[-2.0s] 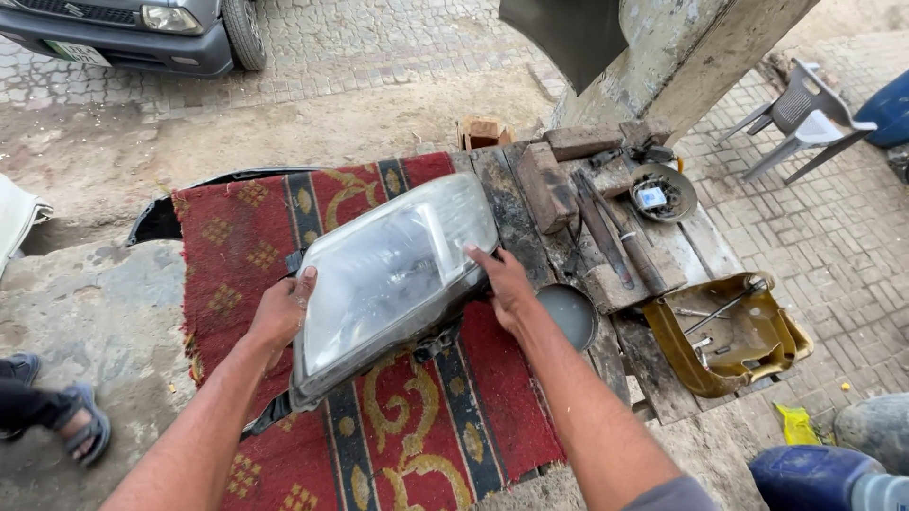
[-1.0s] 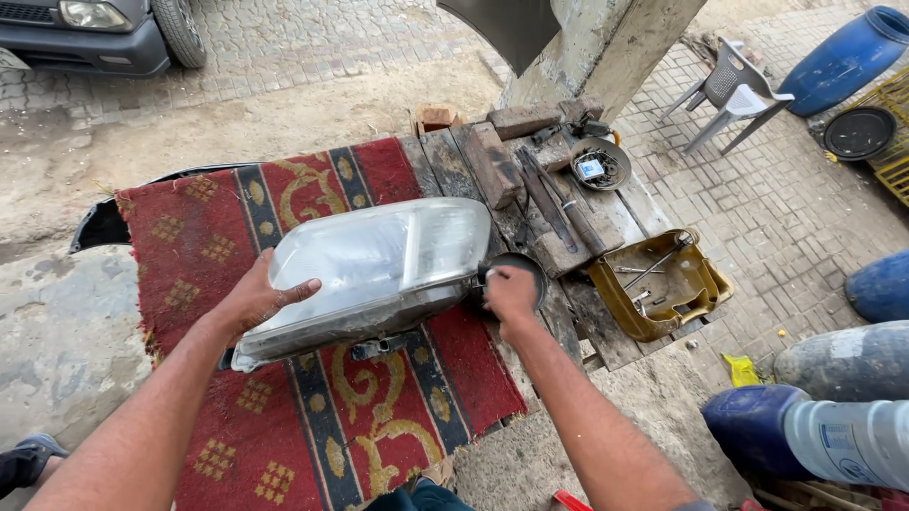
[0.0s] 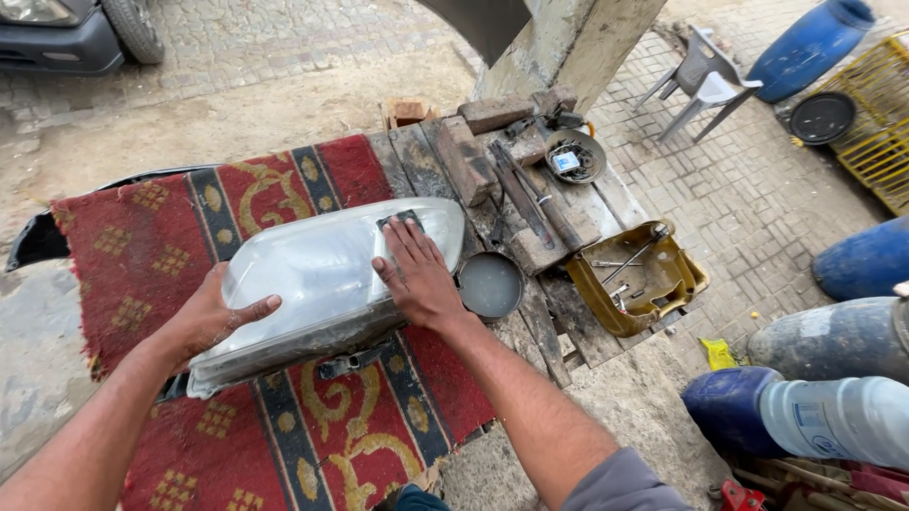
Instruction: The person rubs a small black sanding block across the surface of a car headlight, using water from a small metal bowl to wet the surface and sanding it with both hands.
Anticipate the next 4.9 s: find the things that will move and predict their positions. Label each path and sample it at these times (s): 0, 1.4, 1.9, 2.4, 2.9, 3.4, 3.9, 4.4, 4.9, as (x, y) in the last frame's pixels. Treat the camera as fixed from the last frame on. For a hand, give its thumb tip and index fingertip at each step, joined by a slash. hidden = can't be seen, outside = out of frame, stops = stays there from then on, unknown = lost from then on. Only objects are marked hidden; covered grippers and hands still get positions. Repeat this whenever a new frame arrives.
small black sanding block: (402, 230) (407, 230) (372, 255) (407, 228) (395, 227) (383, 252) (378, 253) (372, 255) (445, 225)
right hand: (371, 261)/(385, 229) (373, 255)/(396, 224) (327, 306)/(354, 253) (373, 259)/(396, 225) (347, 264)/(382, 222) (343, 305)/(370, 249) (373, 220)/(405, 201) (333, 318)/(353, 259) (422, 230)/(444, 217)

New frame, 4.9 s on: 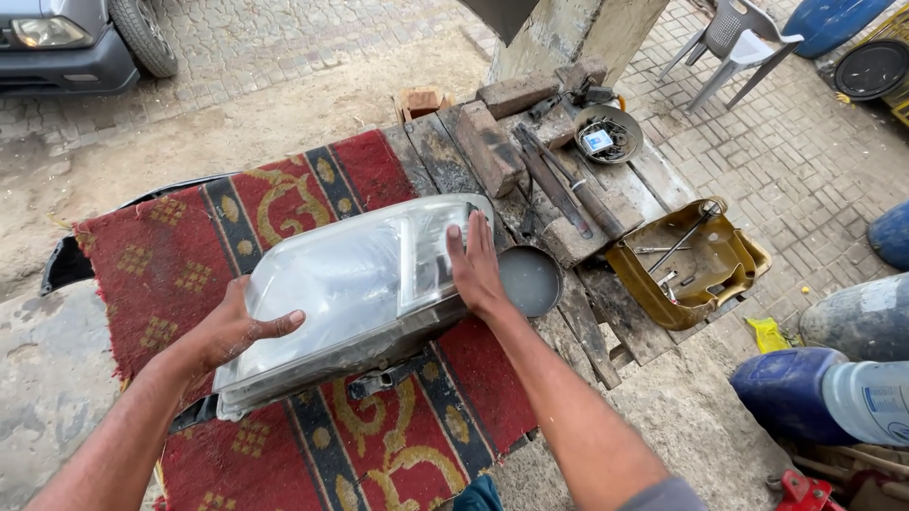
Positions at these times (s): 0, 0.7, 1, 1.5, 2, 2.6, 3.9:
small black sanding block: (474, 220) (458, 216) (463, 205) (398, 234) (451, 220) (448, 237) (433, 220)
right hand: (450, 227)/(472, 210) (406, 240)/(451, 208) (427, 220)/(459, 197) (349, 293)/(384, 235) (410, 243)/(442, 212) (396, 286)/(437, 234) (392, 261)/(414, 222)

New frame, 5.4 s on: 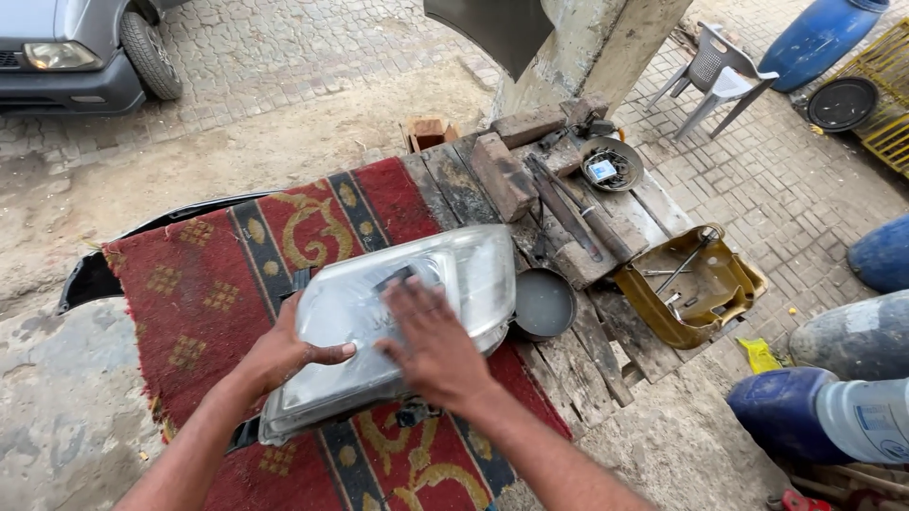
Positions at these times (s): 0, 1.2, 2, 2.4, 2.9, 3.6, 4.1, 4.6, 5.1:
small black sanding block: (399, 285) (480, 246) (388, 300) (368, 288) (420, 272) (490, 249) (470, 265) (475, 274) (469, 265)
right hand: (371, 345)/(383, 292) (433, 276)/(469, 240) (351, 377)/(376, 303) (332, 353)/(350, 297) (409, 267)/(431, 238) (460, 266)/(485, 241) (421, 308)/(458, 258) (437, 323)/(465, 265) (451, 224)/(472, 217)

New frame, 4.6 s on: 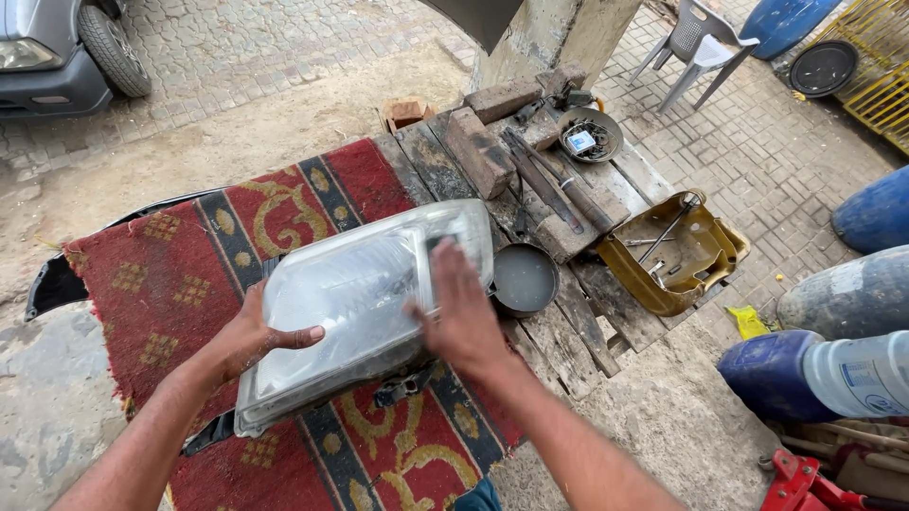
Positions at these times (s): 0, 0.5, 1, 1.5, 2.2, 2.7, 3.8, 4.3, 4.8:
small black sanding block: (442, 250) (436, 242) (430, 234) (424, 227) (438, 245) (371, 297) (421, 248) (477, 225) hidden
right hand: (403, 301)/(432, 242) (417, 201)/(441, 194) (361, 251)/(376, 226) (383, 260)/(414, 226) (387, 284)/(429, 239) (340, 374)/(361, 304) (393, 295)/(410, 244) (447, 239)/(472, 222) (474, 224)/(493, 243)

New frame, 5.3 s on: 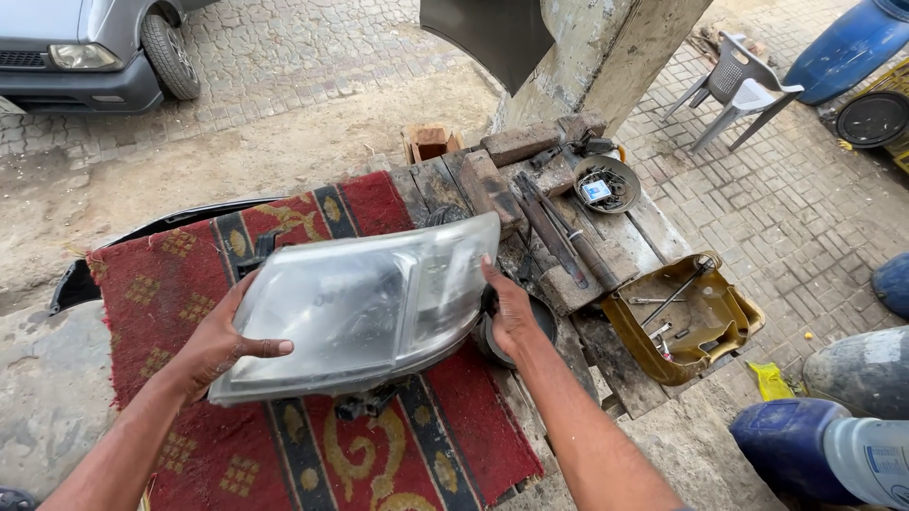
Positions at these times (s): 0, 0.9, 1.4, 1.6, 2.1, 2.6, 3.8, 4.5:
car headlight: (362, 312) (357, 295) (361, 296) (362, 296) (371, 295) (363, 295) (358, 300) (357, 301)
small black sanding block: hidden (451, 264) (413, 285) (414, 284) (426, 268) stops
left hand: (301, 346)/(264, 270) (322, 327)/(291, 255) (323, 320)/(287, 258) (318, 320)/(281, 264) (316, 316)/(271, 274) (308, 321)/(266, 277) (272, 294)/(260, 285) (269, 294)/(259, 297)
right hand: (478, 254)/(479, 266) (427, 268)/(453, 238) (413, 306)/(399, 273) (418, 307)/(400, 271) (424, 291)/(413, 254) (419, 297)/(408, 256) stops

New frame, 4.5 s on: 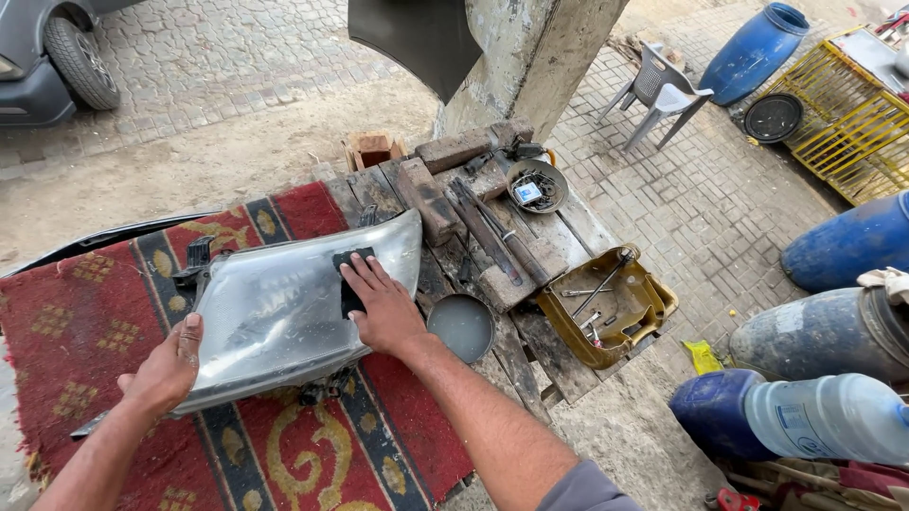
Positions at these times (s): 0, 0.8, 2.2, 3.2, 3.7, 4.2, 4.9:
small black sanding block: (355, 278) (312, 278) hidden (352, 286) (329, 289) (341, 281) (330, 281)
left hand: (196, 315)/(188, 319) (167, 312)/(195, 354) (197, 324)/(199, 339) (183, 323)/(185, 339) (185, 323)/(193, 340) (188, 325)/(201, 350) (173, 326)/(199, 340)
right hand: (354, 313)/(343, 264) (292, 315)/(297, 276) (289, 268)/(297, 238) (337, 317)/(342, 277) (311, 324)/(317, 282) (323, 316)/(334, 277) (310, 314)/(323, 276)

